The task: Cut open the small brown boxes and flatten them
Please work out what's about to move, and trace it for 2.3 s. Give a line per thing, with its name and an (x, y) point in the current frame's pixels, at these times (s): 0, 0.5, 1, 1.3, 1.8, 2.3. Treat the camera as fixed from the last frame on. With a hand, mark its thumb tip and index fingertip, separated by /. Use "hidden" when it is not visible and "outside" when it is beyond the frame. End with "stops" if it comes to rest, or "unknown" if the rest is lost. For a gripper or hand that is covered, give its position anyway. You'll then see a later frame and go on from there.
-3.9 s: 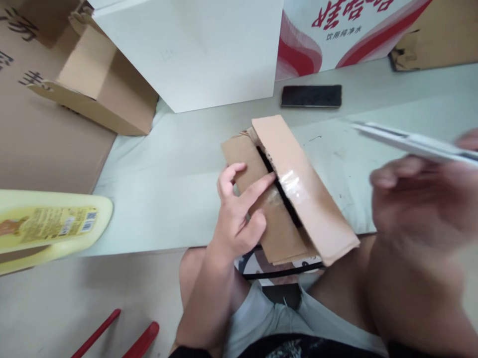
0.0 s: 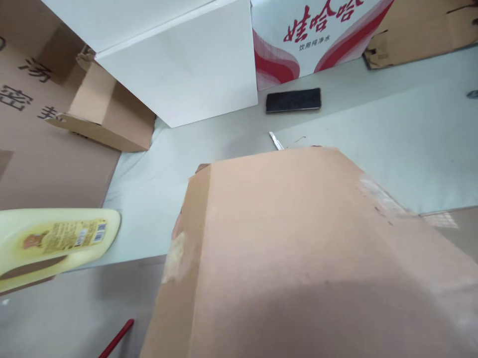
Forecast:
small brown cardboard box: hidden (247, 185) (232, 161) (233, 139) (268, 143) (221, 154)

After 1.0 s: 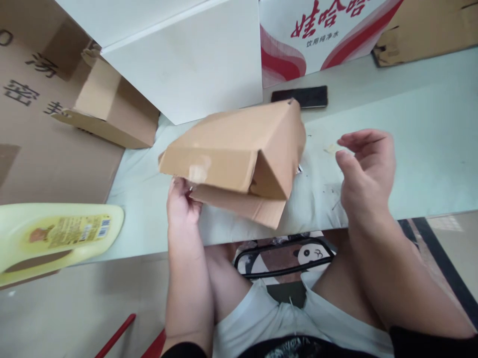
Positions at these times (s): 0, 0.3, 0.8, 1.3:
small brown cardboard box: (235, 159) (237, 136) (273, 140) (225, 151)
left hand: (181, 170)/(193, 169) (192, 170)/(194, 173) (214, 179)/(213, 184) (158, 181)/(197, 167)
right hand: (328, 154)/(341, 142) (301, 166)/(317, 141) (305, 166)/(327, 132) (294, 181)/(270, 169)

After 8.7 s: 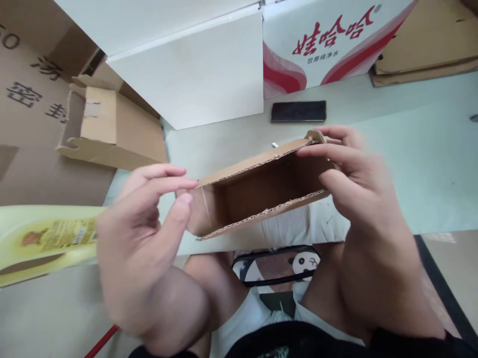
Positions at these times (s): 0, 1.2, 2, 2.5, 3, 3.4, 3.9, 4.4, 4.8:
small brown cardboard box: (260, 187) (233, 175) (243, 181) (231, 151) (235, 123) (255, 160) (234, 158) (247, 175) (248, 175)
white utility knife: (275, 145) (275, 145) (275, 145) (275, 145) (275, 145) (275, 145) (275, 145) (275, 145) (290, 161)
left hand: (180, 196)/(199, 191) (147, 184)/(193, 163) (208, 184)/(212, 182) (178, 174)/(178, 174) (201, 172)/(225, 169) (230, 179)/(233, 185) (224, 193)/(225, 173) (235, 201)/(241, 185) (236, 200)/(242, 183)
right hand: (320, 174)/(295, 160) (290, 187)/(273, 162) (286, 179)/(275, 162) (287, 192)/(283, 143) (288, 213)/(290, 151) (271, 208)/(255, 184) (257, 213)/(245, 179) (293, 170)/(279, 166) (299, 176)/(300, 165)

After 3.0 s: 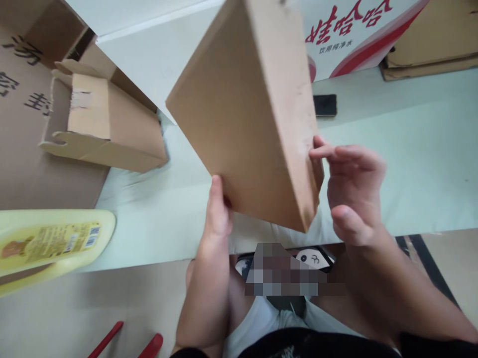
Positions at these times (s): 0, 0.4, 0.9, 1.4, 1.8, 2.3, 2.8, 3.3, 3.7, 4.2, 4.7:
small brown cardboard box: (254, 114) (269, 156) (249, 154) (263, 173) (264, 173) (269, 173) stops
white utility knife: (297, 162) (297, 162) (297, 162) (297, 162) (300, 158) (343, 132) (325, 159) (304, 190) (297, 192) (300, 194) (302, 203)
left hand: (212, 169)/(235, 166) (239, 177)/(241, 184) (239, 193)/(238, 170) (251, 202)/(255, 183) (252, 200)/(256, 181) (260, 199)/(263, 181) (277, 203)/(263, 171) stops
right hand: (320, 215)/(319, 146) (293, 209)/(278, 183) (274, 214)/(264, 177) (314, 167)/(296, 163) (310, 173)/(309, 162) (342, 157)/(343, 135) unknown

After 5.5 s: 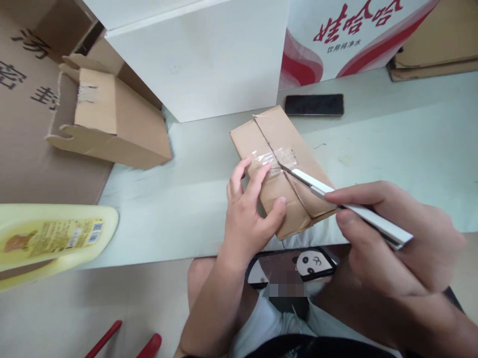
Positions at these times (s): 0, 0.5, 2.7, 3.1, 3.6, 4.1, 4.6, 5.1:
small brown cardboard box: (281, 171) (281, 171) (289, 172) (288, 172) (273, 169) (248, 160) (265, 150) (261, 157)
white utility knife: (344, 205) hidden (429, 130) (343, 145) (332, 169) (332, 169) (332, 169) hidden
left hand: (286, 198)/(270, 166) (286, 199)/(270, 165) (283, 197)/(271, 166) (279, 197)/(267, 166) (261, 192)/(248, 165) (213, 176)/(202, 167) (219, 173)/(206, 164) (194, 176)/(208, 184)

